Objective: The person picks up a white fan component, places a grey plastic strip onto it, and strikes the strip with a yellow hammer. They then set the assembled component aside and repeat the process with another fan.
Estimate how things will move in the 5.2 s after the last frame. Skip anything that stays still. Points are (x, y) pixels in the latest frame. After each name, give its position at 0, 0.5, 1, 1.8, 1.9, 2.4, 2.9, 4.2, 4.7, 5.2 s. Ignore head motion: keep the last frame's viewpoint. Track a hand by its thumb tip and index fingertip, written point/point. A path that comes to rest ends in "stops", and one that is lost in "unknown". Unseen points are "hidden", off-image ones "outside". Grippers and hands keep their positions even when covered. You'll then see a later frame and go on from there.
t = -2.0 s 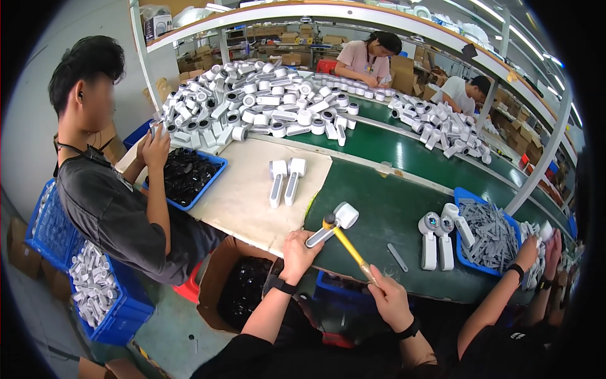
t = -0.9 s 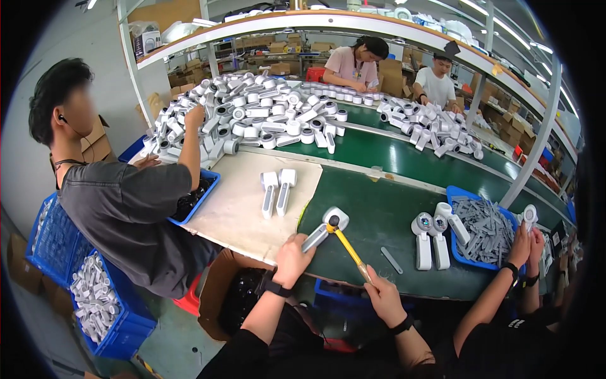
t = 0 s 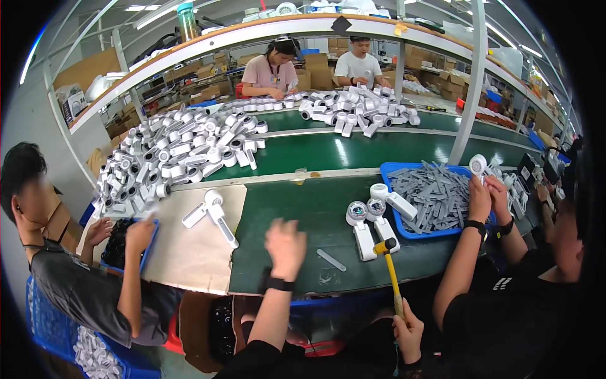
yellow hammer: (392, 275) (386, 271) (311, 269) (296, 259) (290, 270) (279, 277) (284, 276) (286, 255) (272, 270) (277, 270)
white handheld fan: (362, 230) (346, 222) (278, 248) (275, 249) (275, 249) (275, 249) (276, 250) (257, 252) stops
left hand: (304, 239)/(296, 225) (354, 251)/(353, 244) (270, 266)/(264, 256) (269, 267)/(264, 258) (269, 267)/(263, 258) (270, 268)/(263, 262) (271, 267)/(263, 261) (257, 269)/(250, 265) stops
right hand: (394, 318)/(402, 298) (389, 316)/(397, 295) (337, 306)/(337, 283) (326, 296)/(319, 276) (325, 298)/(317, 278) (316, 303)/(306, 284) (321, 305)/(312, 286) (317, 294)/(311, 272) (308, 304)/(298, 285) (311, 303)/(302, 283)

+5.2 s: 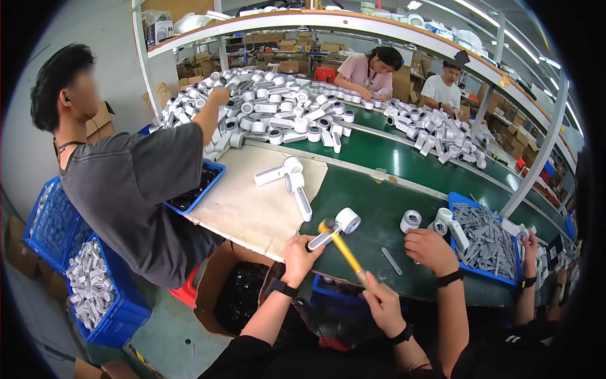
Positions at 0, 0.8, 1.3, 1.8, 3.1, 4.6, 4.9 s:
yellow hammer: (347, 254) (397, 272) (429, 286) (408, 274) (349, 255) (356, 254) (364, 251)
white handheld fan: (333, 230) (287, 185) (153, 150) (153, 150) (153, 150) (153, 150) hidden
white handheld fan: (412, 230) (412, 230) (413, 230) (382, 215) (339, 236) stops
left hand: (322, 246)/(314, 241) (288, 197)/(286, 183) (414, 271)/(415, 256) (371, 229)/(368, 217) (324, 253)/(318, 244) stops
right hand: (365, 295)/(367, 273) (398, 311)/(409, 291) (416, 325)/(428, 310) (401, 315)/(412, 296) (370, 296)/(371, 273) (374, 296)/(376, 274) (380, 291)/(384, 270)

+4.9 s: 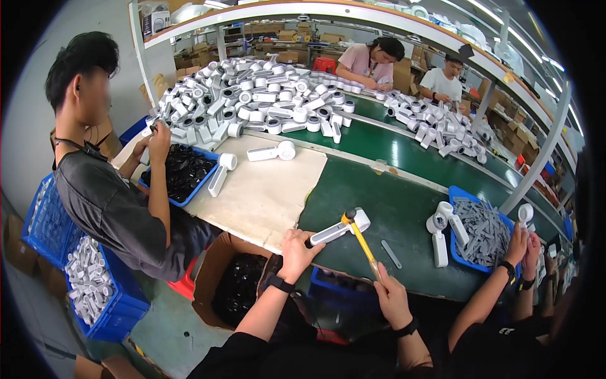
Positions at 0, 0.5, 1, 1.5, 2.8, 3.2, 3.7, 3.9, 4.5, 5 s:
yellow hammer: (364, 244) (377, 245) (353, 240) (341, 248) (389, 271) (421, 284) (417, 280) (405, 270) (360, 257) (355, 248)
white handheld fan: (341, 228) (341, 230) (322, 225) (320, 226) (272, 188) (262, 194) stops
white handheld fan: (524, 220) (524, 220) (524, 220) (524, 220) (524, 220) (424, 228) (422, 221) (399, 209) (367, 230) (342, 231)
left hand: (321, 245)/(315, 236) (322, 242)/(315, 228) (310, 242)/(302, 235) (311, 245)/(305, 237) (272, 204)/(266, 190) (409, 259)/(415, 243) (396, 233)/(403, 220) (364, 196)/(366, 192) (325, 241)/(320, 232) (329, 243)/(324, 237)
right hand: (379, 284)/(383, 263) (387, 288)/(393, 266) (368, 285)/(373, 263) (362, 286)/(363, 264) (388, 311)/(399, 293) (408, 321)/(424, 305) (405, 315)/(418, 300) (396, 307)/(407, 289) (367, 294)/(373, 275) (377, 288)/(380, 266)

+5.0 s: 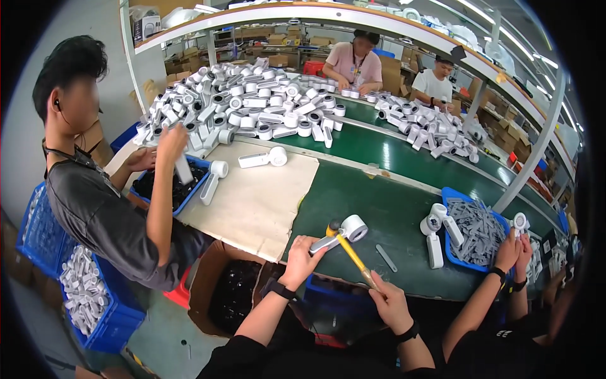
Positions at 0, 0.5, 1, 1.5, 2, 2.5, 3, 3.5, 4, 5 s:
yellow hammer: (351, 253) (352, 257) (349, 255) (344, 258) (344, 260) (367, 249) (375, 254) (358, 250) (345, 257) (358, 252)
white handheld fan: (338, 237) (337, 238) (331, 240) (331, 239) (333, 240) (335, 239) (336, 242) (326, 242) (326, 241) (329, 237)
left hand: (325, 249)/(319, 243) (325, 251)/(320, 243) (322, 255)/(315, 246) (323, 255)/(314, 247) (322, 255)/(315, 246) (322, 256)/(315, 247) (320, 248)/(317, 236) (314, 254)/(308, 248) stops
right hand: (374, 292)/(377, 270) (377, 296)/(378, 274) (370, 299)/(370, 276) (369, 300)/(369, 278) (369, 303)/(368, 282) (382, 292)/(385, 270) (386, 298)/(391, 277) (373, 296)/(378, 273) (364, 301)/(366, 279) (370, 295)/(374, 274)

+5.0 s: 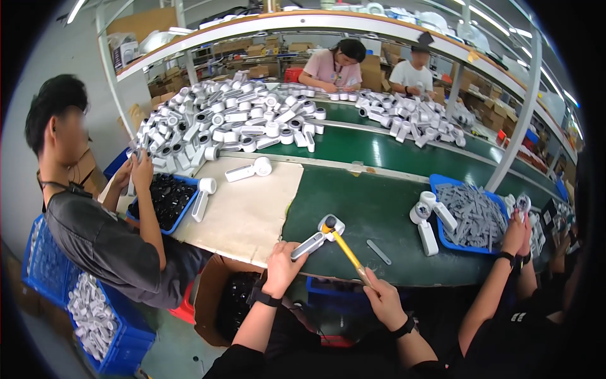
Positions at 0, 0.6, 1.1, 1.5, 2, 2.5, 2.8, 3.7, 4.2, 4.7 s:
yellow hammer: (347, 250) (402, 274) (421, 291) (412, 283) (378, 271) (335, 251) (336, 252) (328, 262) (355, 243) (331, 254)
white handheld fan: (317, 239) (250, 207) stops
white handheld fan: (523, 208) (523, 208) (523, 208) (411, 219) (359, 218) (316, 231) (314, 234) (314, 234) (307, 235) (294, 237)
left hand: (304, 255)/(298, 249) (334, 228)/(336, 215) (407, 263)/(404, 256) (401, 258)/(401, 247) (329, 238)/(328, 222) (309, 250)/(303, 244) (309, 252)/(304, 246) (311, 254)/(302, 248) (303, 248)/(299, 239) (296, 255)/(287, 248)
right hand: (365, 291)/(365, 270) (400, 314)/(411, 296) (413, 332)/(425, 313) (406, 326)/(417, 308) (383, 314)/(390, 294) (360, 288)/(358, 267) (361, 288)/(359, 268) (359, 296)/(355, 275) (372, 284)/(374, 263) (359, 291)/(358, 269)

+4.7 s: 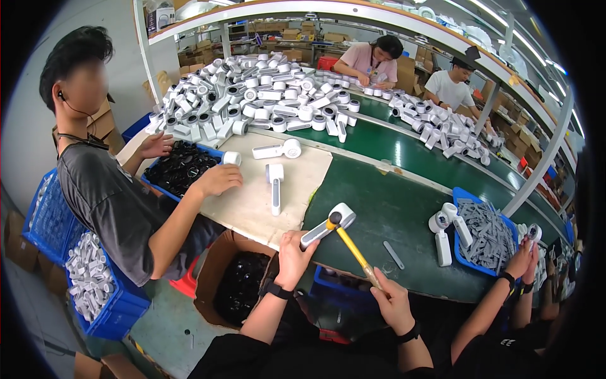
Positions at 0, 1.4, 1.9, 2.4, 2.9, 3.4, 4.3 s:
yellow hammer: (353, 248) (331, 260) (356, 239) (388, 260) (440, 292) (429, 287) (363, 256)
white handheld fan: (328, 226) (333, 226) (330, 227) (291, 192) stops
white handheld fan: (441, 239) (441, 239) (441, 239) (441, 239) (440, 236) (436, 229) (351, 230)
left hand: (317, 243)/(309, 234) (322, 243)/(310, 238) (322, 244)/(313, 238) (293, 212)/(283, 205) (433, 275)/(440, 253) (421, 257)/(431, 245) (327, 246)/(325, 235)
right hand: (374, 291)/(377, 268) (359, 299)/(359, 277) (372, 280)/(376, 259) (391, 302)/(401, 282) (420, 328)/(437, 313) (413, 327)/(429, 311) (373, 297)/(379, 275)

